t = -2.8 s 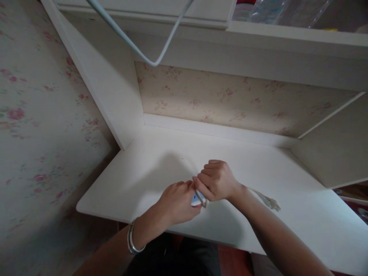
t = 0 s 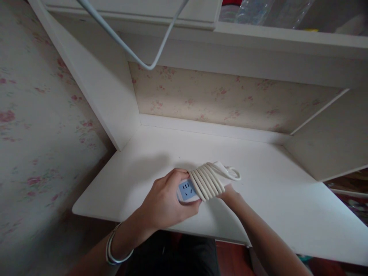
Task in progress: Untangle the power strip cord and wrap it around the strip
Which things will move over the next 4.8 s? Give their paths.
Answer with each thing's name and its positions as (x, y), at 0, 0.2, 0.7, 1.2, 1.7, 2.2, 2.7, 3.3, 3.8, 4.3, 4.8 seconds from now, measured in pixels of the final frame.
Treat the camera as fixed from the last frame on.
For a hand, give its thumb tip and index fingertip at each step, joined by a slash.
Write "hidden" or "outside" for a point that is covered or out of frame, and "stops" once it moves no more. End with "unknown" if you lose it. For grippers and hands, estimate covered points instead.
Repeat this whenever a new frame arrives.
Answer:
white power strip with cord: (202, 182) (192, 166) (195, 169) (216, 208) (217, 213) (198, 173) (194, 170) (200, 195) (201, 199) (195, 200) (198, 193)
left hand: (196, 199)/(192, 177) (187, 180)/(183, 167) (190, 182)/(188, 172) (203, 222)/(206, 202) (201, 228)/(207, 199) (190, 191)/(190, 172) (189, 184)/(187, 171) (197, 203)/(199, 196) (197, 207)/(199, 203) (196, 208)/(195, 203) (187, 203)/(188, 194)

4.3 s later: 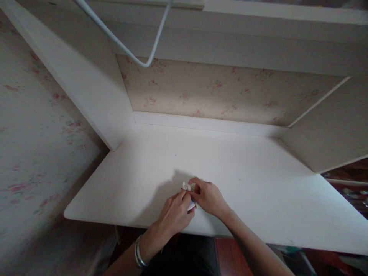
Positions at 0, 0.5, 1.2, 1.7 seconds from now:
white power strip with cord: (191, 199) (191, 190) (191, 191) (209, 180)
left hand: (192, 207)/(192, 202) (182, 203)/(183, 194) (187, 190)/(189, 189) (203, 190)/(203, 183)
right hand: (191, 192)/(189, 186) (188, 199)/(185, 189) (188, 214)/(199, 192) (203, 195)/(214, 179)

